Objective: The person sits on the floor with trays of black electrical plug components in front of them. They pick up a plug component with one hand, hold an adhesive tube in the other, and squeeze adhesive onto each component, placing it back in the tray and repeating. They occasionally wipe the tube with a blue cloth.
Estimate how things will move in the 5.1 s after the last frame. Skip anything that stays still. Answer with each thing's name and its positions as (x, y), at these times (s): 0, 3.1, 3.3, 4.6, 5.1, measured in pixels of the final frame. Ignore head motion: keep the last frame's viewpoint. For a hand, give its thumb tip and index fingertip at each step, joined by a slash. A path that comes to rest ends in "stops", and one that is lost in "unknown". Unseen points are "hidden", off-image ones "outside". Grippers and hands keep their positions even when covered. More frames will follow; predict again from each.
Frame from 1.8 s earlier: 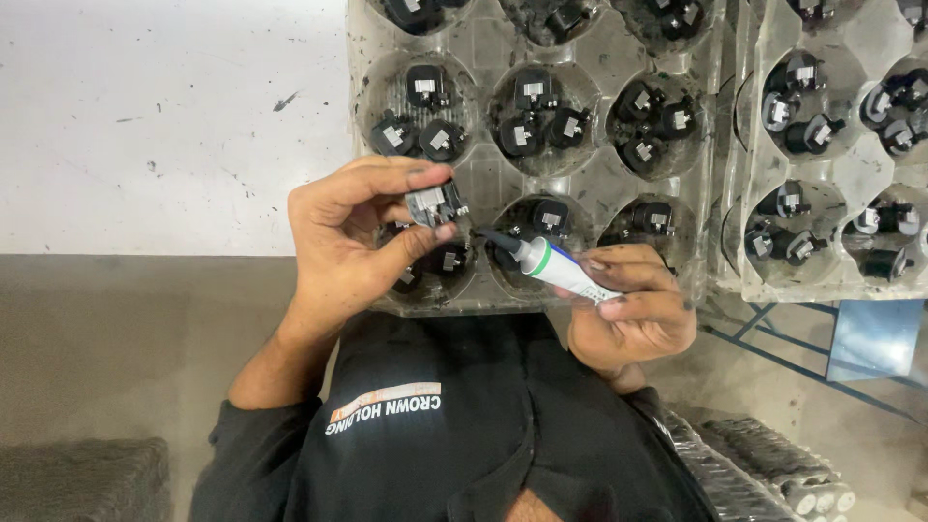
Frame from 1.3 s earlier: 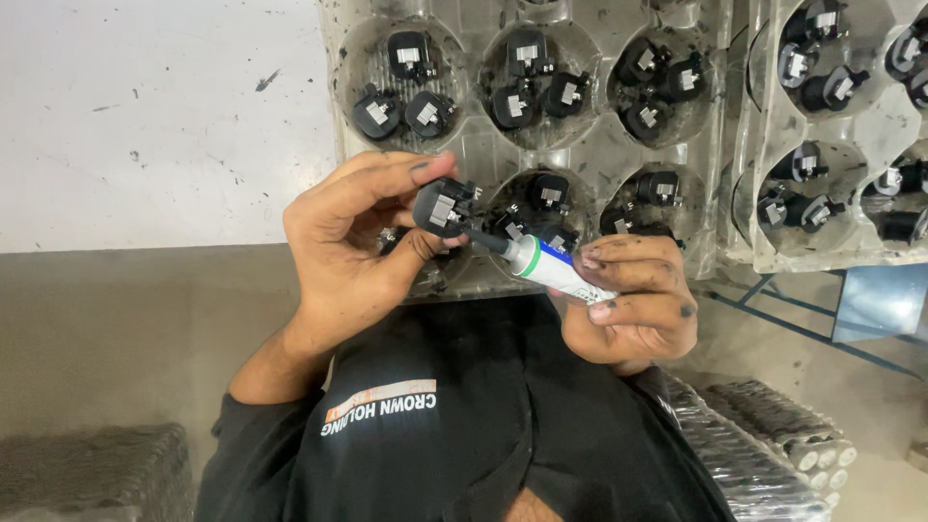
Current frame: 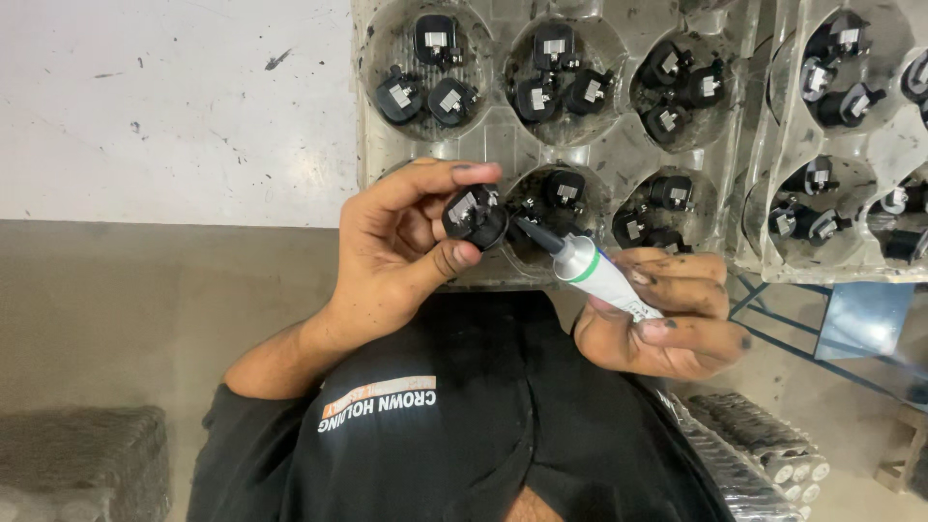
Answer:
white adhesive tube with black nozzle: (589, 270) (726, 277) (627, 274) (534, 268) (534, 271)
black plug component: hidden hidden (418, 166) (437, 209) (437, 207)
right hand: (597, 282)/(660, 310) (732, 314)/(765, 305) (636, 271)/(702, 286) (554, 278)/(593, 310) (552, 282)/(594, 317)

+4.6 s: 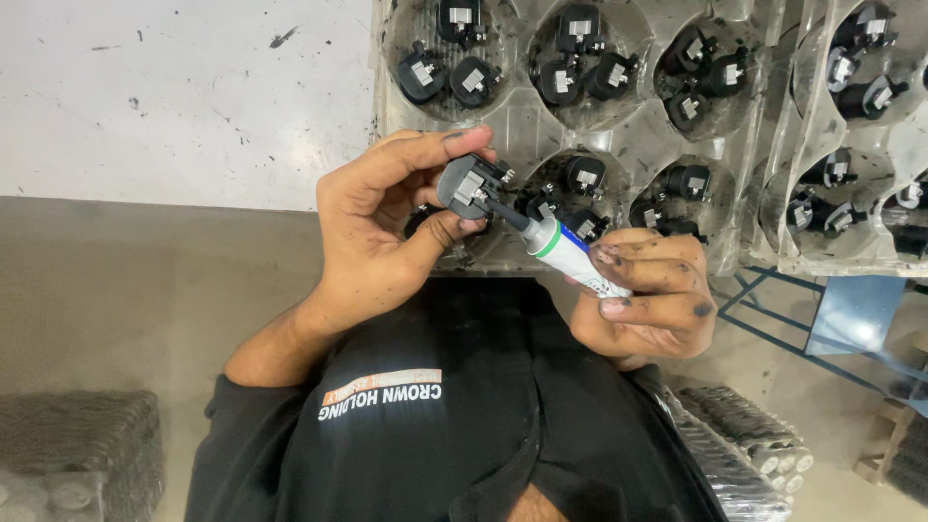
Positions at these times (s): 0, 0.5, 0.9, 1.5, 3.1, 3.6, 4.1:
white adhesive tube with black nozzle: (560, 249) (560, 252) (594, 254) (575, 261) (728, 253) (738, 240) (767, 254)
black plug component: (470, 186) (468, 185) (484, 213) (491, 222) hidden hidden hidden
left hand: (478, 212)/(476, 144) (479, 215)/(471, 139) (483, 244)/(490, 176) (476, 246)/(494, 194) unknown
right hand: (580, 259)/(620, 291) (578, 263)/(622, 298) (603, 270)/(660, 299) (583, 278)/(644, 311) (740, 272)/(783, 309) (743, 268)/(792, 295) (772, 274)/(799, 301)

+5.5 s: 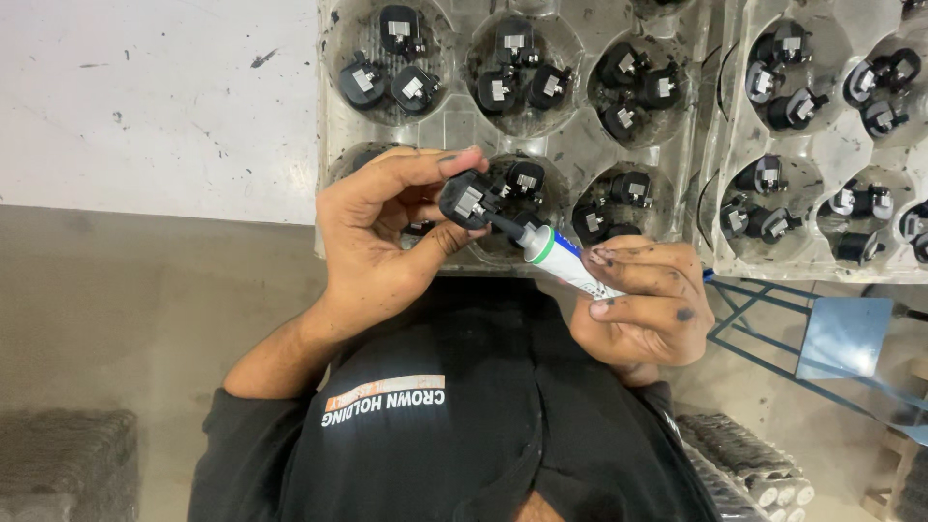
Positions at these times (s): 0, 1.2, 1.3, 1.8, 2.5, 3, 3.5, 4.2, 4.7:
white adhesive tube with black nozzle: (554, 254) (596, 251) (580, 253) (577, 244) (653, 245) (672, 251) (699, 260) (590, 249) (586, 254)
black plug component: (468, 200) (500, 211) (505, 216) (501, 206) hidden hidden hidden hidden hidden
black plug component: hidden hidden hidden hidden hidden hidden outside (506, 186) (509, 193)
left hand: (474, 222)/(470, 153) (497, 243)/(499, 179) (494, 247)/(505, 181) (485, 234)/(501, 181) unknown
right hand: (589, 269)/(607, 296) (602, 270)/(647, 301) (597, 274)/(636, 301) (602, 266)/(634, 293) (658, 259)/(706, 301) (672, 272)/(723, 313) (711, 274)/(756, 302) (600, 255)/(653, 289) (614, 263)/(637, 299)

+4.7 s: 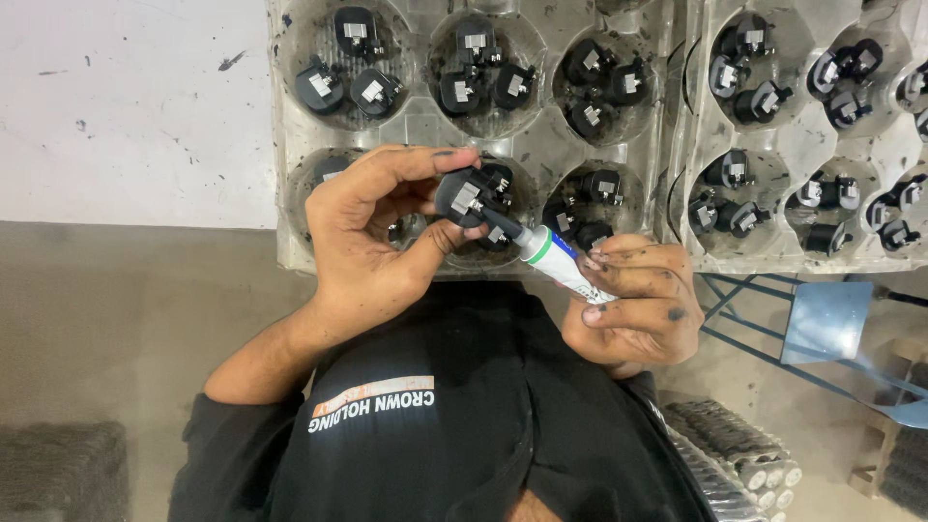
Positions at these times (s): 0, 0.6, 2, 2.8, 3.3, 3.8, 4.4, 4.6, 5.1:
white adhesive tube with black nozzle: (550, 255) (561, 249) (626, 262) (644, 263) (638, 246) (573, 246) (571, 251) stops
black plug component: hidden hidden hidden hidden (509, 35) (477, 185) (482, 188) (480, 184) (482, 180)
right hand: (578, 264)/(600, 299) (582, 262)/(615, 295) (633, 283)/(684, 315) (657, 280)/(700, 306) (637, 251)/(695, 283) (588, 246)/(635, 280) (596, 270)/(618, 300) stops

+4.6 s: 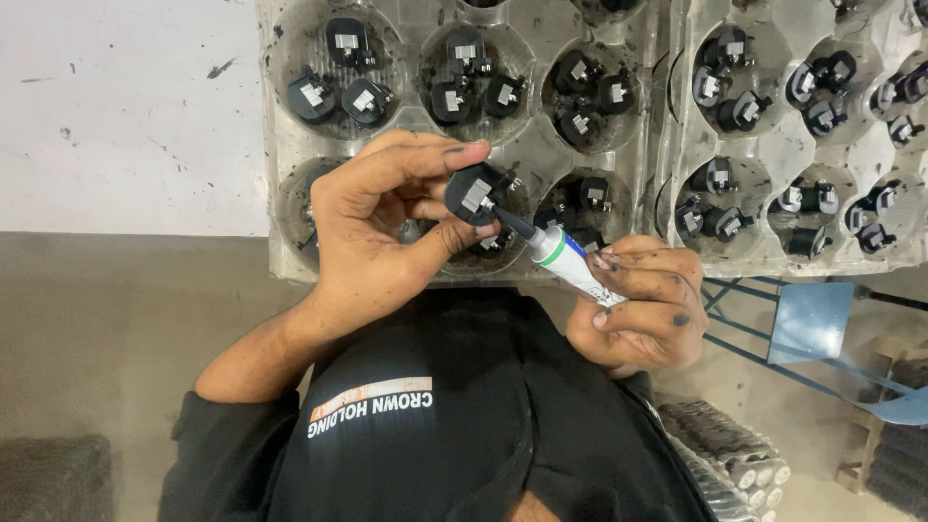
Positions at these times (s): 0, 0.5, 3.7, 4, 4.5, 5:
white adhesive tube with black nozzle: (563, 255) (559, 256) (638, 256) (576, 253) (555, 250) (559, 255)
black plug component: hidden hidden outside (461, 204) (469, 201) (475, 205)
left hand: (482, 218)/(482, 152) (485, 221)/(479, 147) (509, 24)/outside (473, 228)/(458, 170) (472, 224)/(463, 159) (473, 234)/(476, 166)
right hand: (593, 278)/(612, 306) (588, 275)/(607, 305) (634, 259)/(689, 288) (588, 247)/(632, 282) (589, 252)/(607, 287) (595, 260)/(608, 299)

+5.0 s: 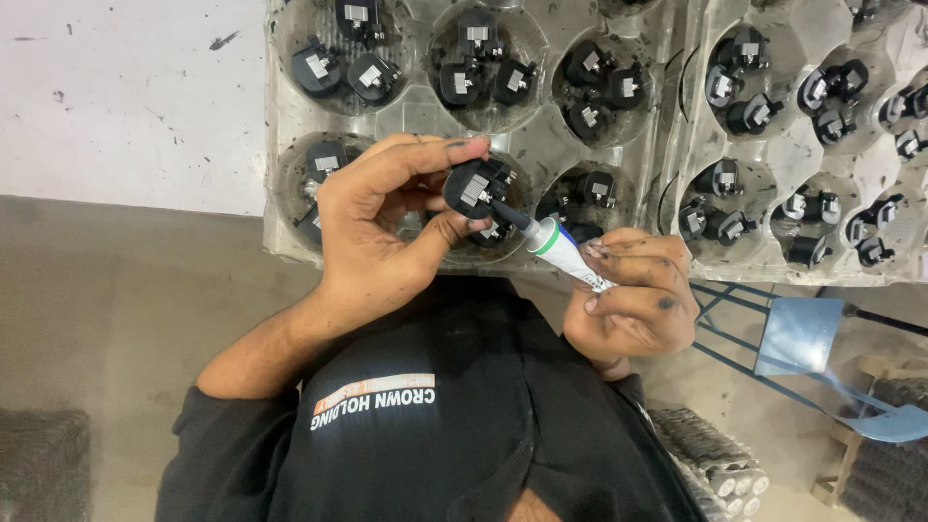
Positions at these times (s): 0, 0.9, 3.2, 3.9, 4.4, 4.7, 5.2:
white adhesive tube with black nozzle: (557, 246) (585, 251) (676, 294) (719, 408) (832, 378) (831, 338) (848, 298)
black plug component: (474, 188) (494, 206) hidden hidden hidden hidden hidden
blue cloth: hidden hidden hidden (683, 252) (683, 252) (714, 229) (746, 258)
left hand: (470, 218)/(478, 146) (484, 234)/(494, 178) (529, 89)/(538, 62) (618, 379)/(634, 360) (733, 342)/(746, 326) (758, 269)/(765, 263) (811, 263)/(814, 259)
right hand: (593, 254)/(604, 294) (589, 252)/(623, 298) (683, 311)/(719, 337) (721, 422)/(745, 450) (830, 389)/(843, 413) (830, 342)/(848, 354) (845, 295)/(862, 305)

